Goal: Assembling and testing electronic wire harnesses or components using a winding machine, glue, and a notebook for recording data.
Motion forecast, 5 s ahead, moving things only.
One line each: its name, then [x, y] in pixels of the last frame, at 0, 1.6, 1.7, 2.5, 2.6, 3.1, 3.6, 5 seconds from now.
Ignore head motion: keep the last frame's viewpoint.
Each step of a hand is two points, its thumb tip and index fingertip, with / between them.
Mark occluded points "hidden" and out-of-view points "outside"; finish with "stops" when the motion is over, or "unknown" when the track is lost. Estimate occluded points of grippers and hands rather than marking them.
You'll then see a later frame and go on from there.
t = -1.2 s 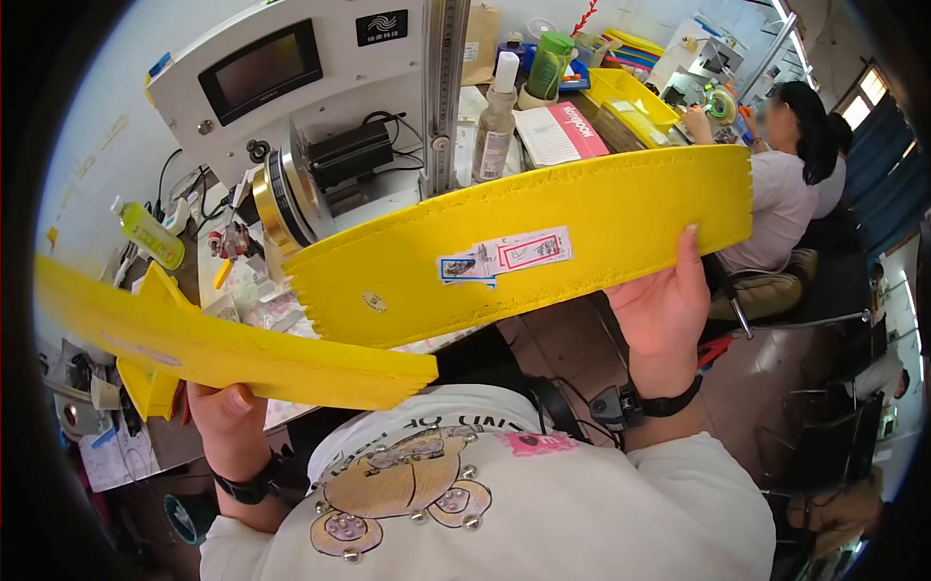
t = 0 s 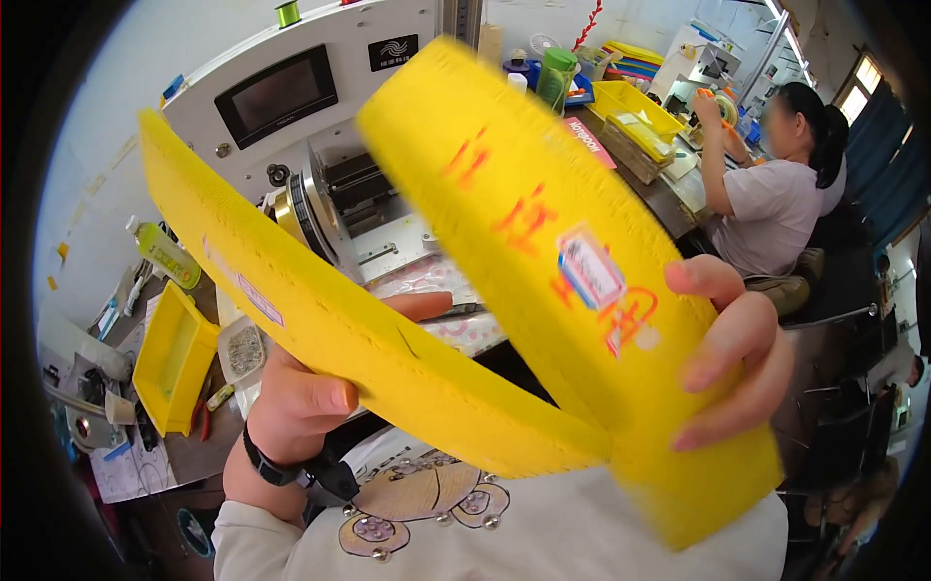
yellow foam board with red writing: [564, 276] [698, 205] [698, 207] [578, 197] [578, 179] [518, 225] [473, 260] hidden
yellow foam board with small labels: [332, 327] [378, 335] [374, 335] [391, 384] [437, 283] [526, 287] [509, 312] [579, 259]
left hand: [342, 390]/[402, 301] [375, 402]/[398, 304] [371, 405]/[393, 309] [362, 387]/[367, 309] [314, 418]/[330, 308] [291, 376]/[292, 325] [329, 331]/[277, 251] [493, 335]/[494, 263]
right hand: [684, 436]/[687, 430] [546, 316]/[519, 316] [546, 318]/[517, 320] [606, 355]/[646, 269] [710, 315]/[723, 220] [723, 235]/[716, 202] [657, 274]/[664, 221] [613, 220]/[620, 208]

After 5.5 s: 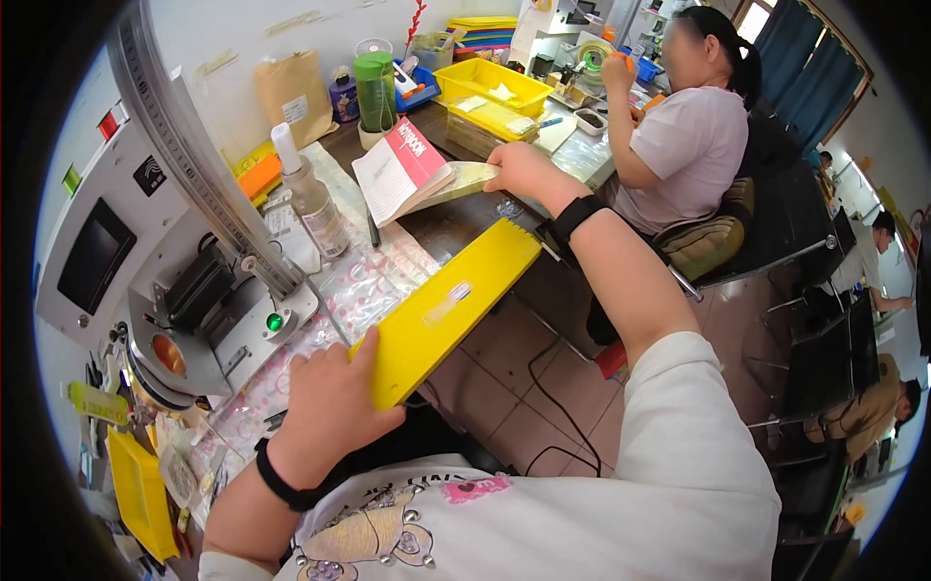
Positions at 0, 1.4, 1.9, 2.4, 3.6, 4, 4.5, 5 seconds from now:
red and white notebook: [403, 171] [379, 180] stops
flat yellowish plastic packet: [463, 180] [446, 216] stops
tiny metal hook: hidden hidden hidden hidden [154, 465] [151, 445] [147, 416] [149, 395]
left hand: [395, 407]/[370, 332] [221, 454]/[211, 440] [166, 506]/[161, 503] [188, 487]/[184, 478] [156, 474]/[146, 470] [160, 458]/[153, 454] [141, 417]/[136, 415] [145, 396]/[143, 393]
right hand: [489, 191]/[494, 173] [452, 370]/[438, 342] [204, 510]/[190, 500] [177, 489]/[175, 481] [155, 459]/[161, 463] [160, 436]/[169, 439] [153, 412]/[160, 424] [152, 392]/[158, 401]

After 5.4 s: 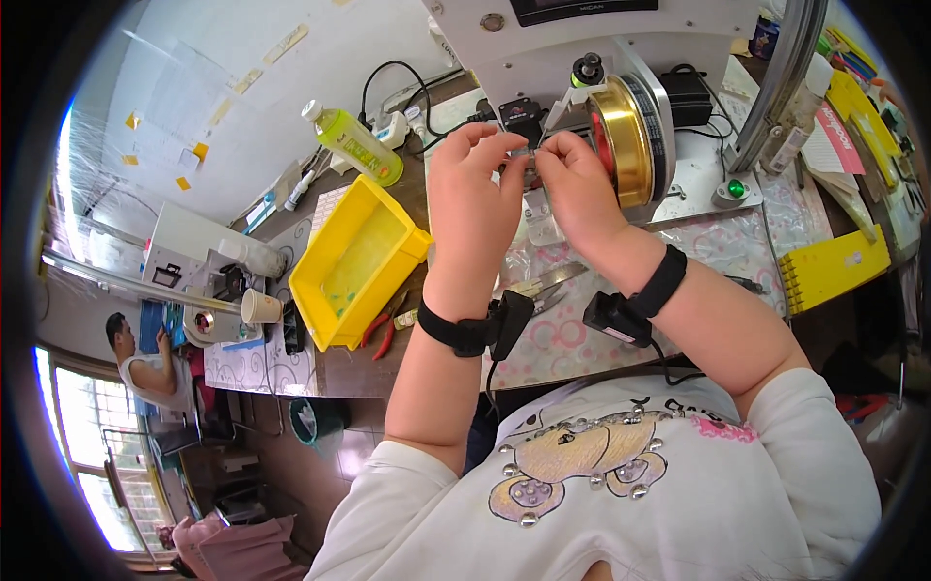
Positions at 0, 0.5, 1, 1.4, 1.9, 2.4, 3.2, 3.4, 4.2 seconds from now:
left hand: [519, 164]/[519, 154] [477, 124]/[484, 112] [482, 122]/[538, 140] [479, 123]/[540, 141] [482, 120]/[538, 140] [474, 126]/[525, 152] [422, 122]/[457, 126] [412, 130]/[439, 131] [428, 125]/[460, 129]
right hand: [537, 155]/[538, 165] [531, 157]/[543, 165] [540, 153]/[546, 162] [551, 151]/[550, 163] [544, 151]/[545, 157] [562, 226]/[562, 229] [717, 564]/[714, 564] [708, 571]/[705, 571] [766, 510]/[775, 498]

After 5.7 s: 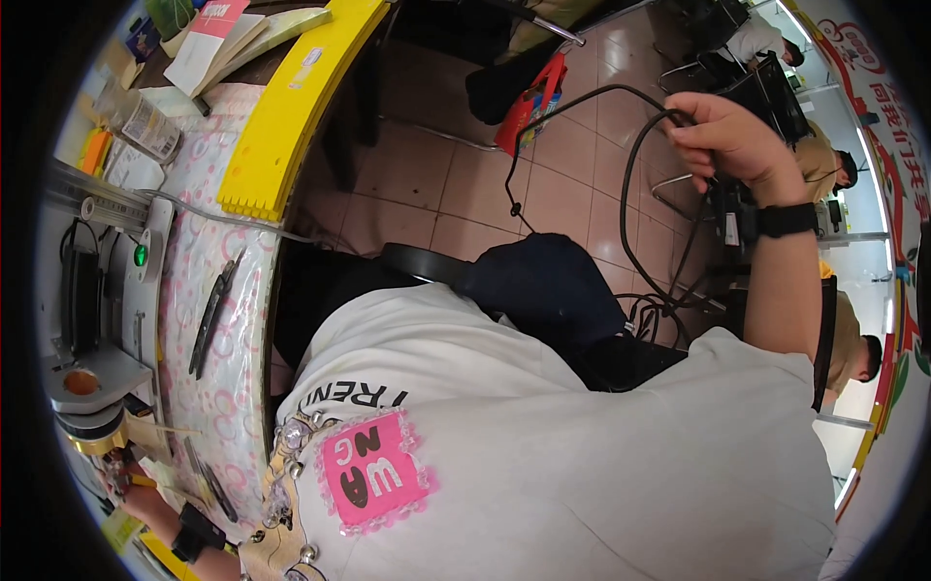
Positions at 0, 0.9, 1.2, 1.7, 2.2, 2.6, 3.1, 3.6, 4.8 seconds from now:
black cable: [633, 93] [603, 149] [638, 175] [763, 146] [737, 61] [677, 99] [614, 160] [602, 125] [627, 99]
right hand: [675, 133]/[677, 136] [642, 181]/[647, 184] [685, 206]/[689, 219] [814, 158]/[803, 153] [830, 127]/[808, 114] [728, 120]/[724, 117] [661, 181]/[648, 168] [651, 136]/[653, 135] [806, 87]/[796, 97]

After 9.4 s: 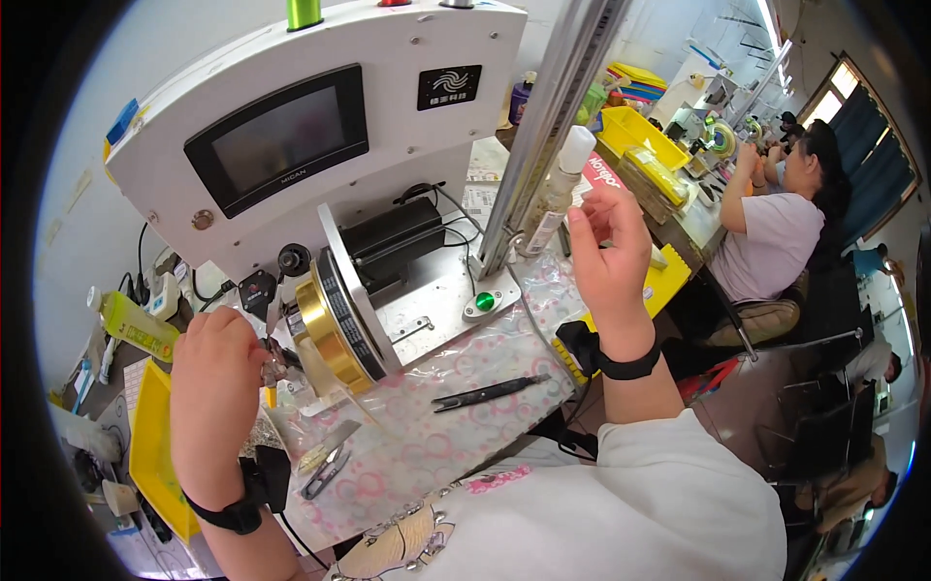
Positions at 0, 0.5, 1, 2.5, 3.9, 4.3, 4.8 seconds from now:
left hand: [254, 359]/[246, 351] [245, 445]/[229, 436] [475, 389]/[458, 318] outside [347, 407]/[352, 397] [323, 401]/[323, 388] [335, 379]/[324, 357]
right hand: [568, 212]/[584, 201] [570, 88]/[587, 78] [681, 141]/[631, 157] [502, 423]/[467, 391] [482, 319]/[482, 320] [475, 287]/[474, 286] [386, 306]/[385, 310]

